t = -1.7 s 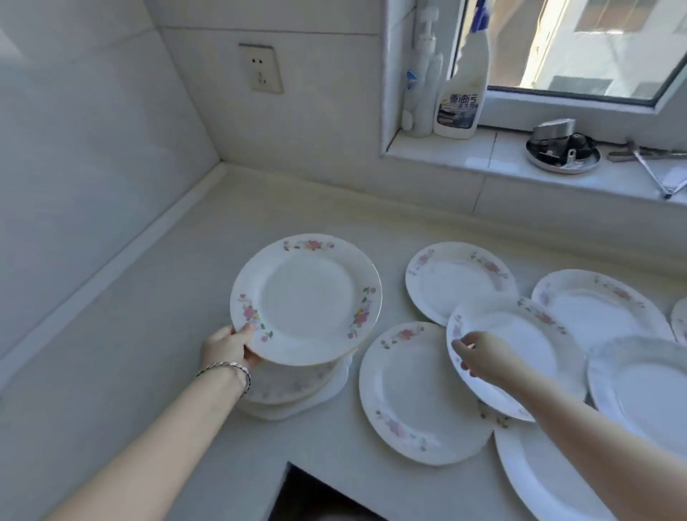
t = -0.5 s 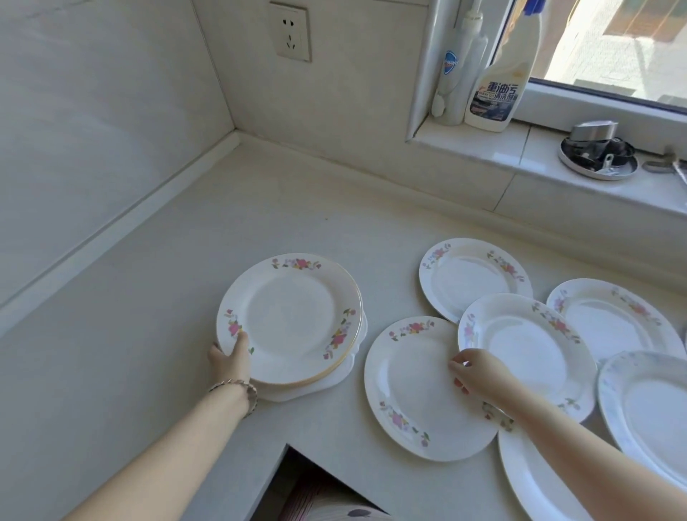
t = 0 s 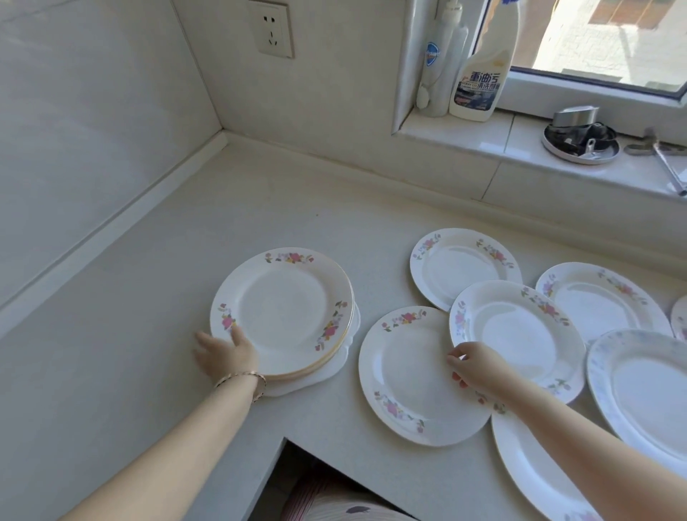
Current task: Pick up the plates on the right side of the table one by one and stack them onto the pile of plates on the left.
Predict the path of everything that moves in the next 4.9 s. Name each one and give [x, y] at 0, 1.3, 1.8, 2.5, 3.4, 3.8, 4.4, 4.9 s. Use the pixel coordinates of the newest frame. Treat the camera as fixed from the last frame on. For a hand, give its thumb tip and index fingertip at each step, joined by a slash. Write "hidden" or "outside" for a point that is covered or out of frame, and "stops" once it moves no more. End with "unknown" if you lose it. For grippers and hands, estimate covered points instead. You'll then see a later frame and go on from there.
white plate with pink flowers: [517, 339] [424, 275] [284, 301] [281, 307] [282, 307] [282, 307] [282, 307] hidden
white plate with pink flowers: [425, 375] [425, 375] [425, 375] [425, 375] [425, 375] [424, 376] [422, 339] [286, 298]
left hand: [233, 329]/[203, 334] [372, 305]/[378, 305] [242, 338]/[250, 331] [238, 336]/[236, 364] [283, 329]/[262, 307] [380, 388]/[368, 387] [365, 323]/[354, 344] [218, 315]/[219, 329]
right hand: [451, 357]/[446, 365] [541, 379]/[534, 389] [465, 365]/[460, 372] [454, 362]/[448, 369] [453, 369]/[449, 376] [512, 394]/[504, 400] [524, 400]/[518, 403] [472, 375]/[466, 380]

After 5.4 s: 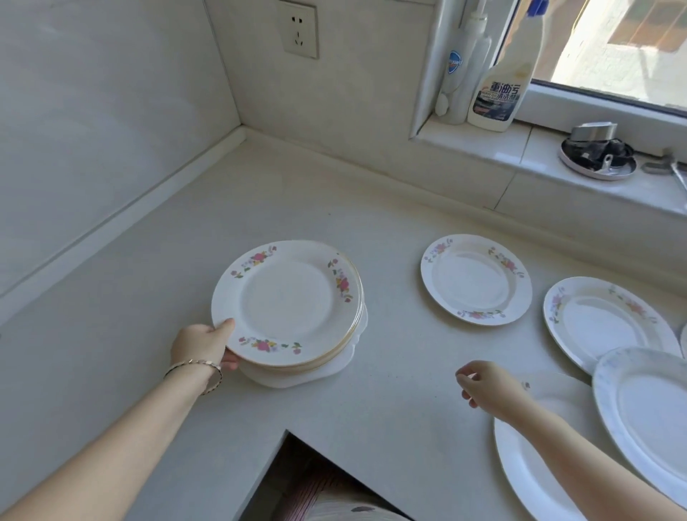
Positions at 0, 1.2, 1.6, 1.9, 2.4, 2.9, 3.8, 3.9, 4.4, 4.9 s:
white plate with pink flowers: [287, 302] [294, 290] [294, 290] [294, 290] [294, 290] hidden hidden hidden hidden hidden
white plate with pink flowers: [477, 279] [473, 280] [468, 280] [444, 254] [300, 283] [295, 297] [274, 293] stops
white plate with blue rim pattern: [660, 421] [660, 421] [660, 421] [660, 421] [660, 421] [660, 421] [660, 421] [660, 421] [661, 427] [657, 392]
left hand: [231, 324]/[233, 343] [453, 296]/[445, 295] [443, 293]/[446, 285] [399, 273]/[404, 267] [258, 316]/[257, 313] [256, 331]/[253, 346] [456, 338]/[447, 348] [478, 349]/[472, 356] [486, 377]/[487, 384] [458, 346]/[463, 354]
right hand: [461, 374]/[453, 378] [539, 355]/[529, 360] [543, 351]/[530, 354] [521, 348]/[512, 352] [461, 347]/[457, 352] [456, 350]/[451, 355] [532, 393]/[523, 398] [590, 414]/[576, 414] outside outside

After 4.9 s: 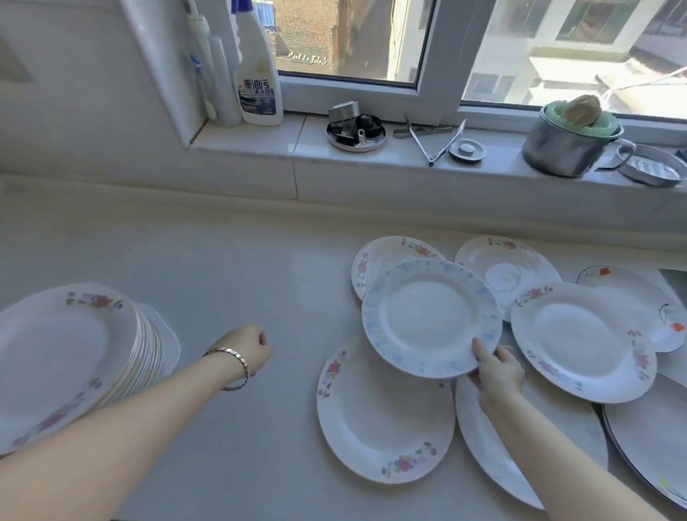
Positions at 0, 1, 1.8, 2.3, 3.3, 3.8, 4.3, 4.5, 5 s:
white plate with blue rim pattern: [432, 317] [38, 373] [27, 368] [27, 368] [27, 368] hidden hidden hidden hidden
white plate with pink flowers: [385, 409] [385, 409] [385, 409] [385, 409] [326, 370] [46, 330] [28, 358] [34, 362] [44, 354]
left hand: [259, 345]/[261, 352] outside outside [206, 367]/[201, 378] [243, 341]/[254, 353] outside outside outside outside
right hand: [472, 342]/[469, 345] [103, 347]/[99, 356] [151, 337]/[165, 361] [361, 363]/[361, 372] [437, 373]/[437, 369] [286, 354]/[289, 352] [253, 356]/[257, 357] [251, 357]/[256, 358] [239, 358]/[244, 360]

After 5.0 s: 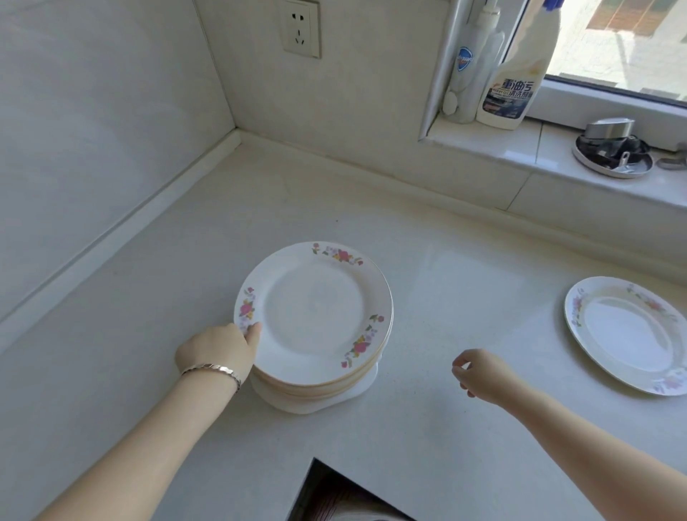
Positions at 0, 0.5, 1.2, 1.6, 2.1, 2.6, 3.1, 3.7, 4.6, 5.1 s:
white plate with pink flowers: [631, 334] [631, 334] [638, 336] [644, 323] [446, 266] [305, 301] [308, 305] stops
left hand: [253, 316]/[234, 336] [467, 333]/[466, 338] [608, 345]/[610, 351] [587, 333]/[609, 343] [376, 290]/[389, 298] [245, 331]/[250, 337] [262, 332]/[256, 360] [364, 318]/[349, 336] outside outside
right hand: [456, 364]/[453, 366] [553, 392]/[545, 394] outside outside [554, 368]/[542, 368] [467, 361]/[461, 364] [458, 362]/[454, 365] [473, 373]/[469, 375] outside outside

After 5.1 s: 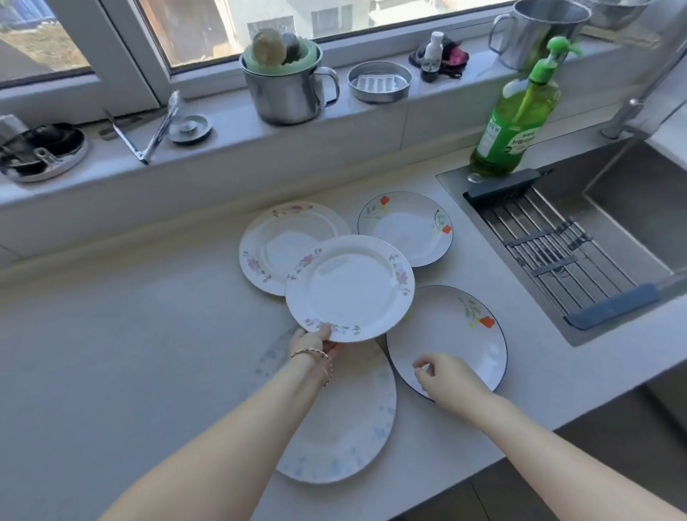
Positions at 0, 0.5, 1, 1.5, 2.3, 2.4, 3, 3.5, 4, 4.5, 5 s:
white plate with pink flowers: [350, 288] [171, 311] outside outside outside outside outside outside outside outside hidden
white plate with blue rim pattern: [331, 406] [331, 406] [331, 406] [331, 406] [331, 406] [331, 406] [331, 406] [329, 398] [307, 399] [24, 419] outside
left hand: [333, 328]/[328, 316] [134, 378]/[120, 367] outside outside outside outside outside [253, 405]/[247, 411] [223, 391]/[235, 395] outside outside
right hand: [419, 365]/[409, 364] [301, 363]/[300, 364] [16, 466]/[18, 467] outside outside outside [91, 450]/[109, 440] [349, 360]/[348, 356] [380, 329]/[367, 330] [240, 374]/[235, 377] [22, 465]/[17, 473]

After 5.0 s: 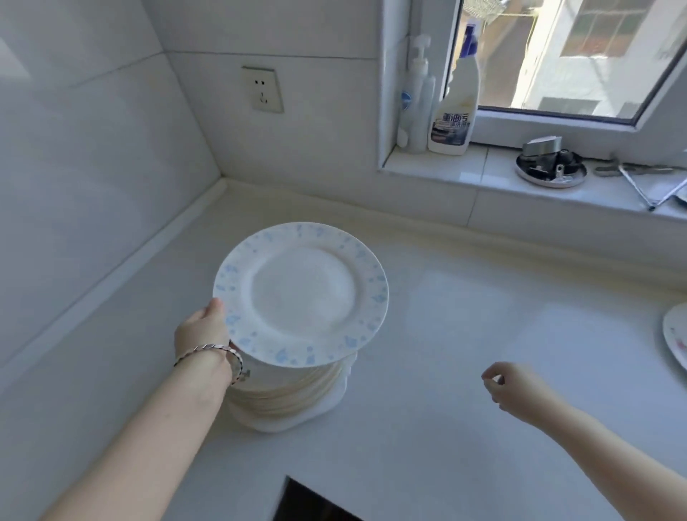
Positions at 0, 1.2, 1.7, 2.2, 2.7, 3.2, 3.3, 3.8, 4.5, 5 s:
white plate with blue rim pattern: [301, 293] [252, 318] [274, 329] stops
white plate with pink flowers: [677, 333] [677, 333] [677, 333] [677, 333] [677, 333] outside outside [665, 339] [324, 263] [270, 316]
left hand: [222, 297]/[233, 318] [219, 321]/[202, 319] [229, 336]/[194, 321] [430, 330]/[437, 338] [661, 390]/[659, 392] outside outside [642, 343]/[663, 344] [268, 288]/[273, 286] [208, 338]/[211, 335]
right hand: [487, 380]/[480, 382] [445, 371]/[441, 376] [439, 373]/[435, 374] [526, 392]/[518, 394] outside outside outside outside [470, 343]/[463, 344] [420, 338]/[417, 340]

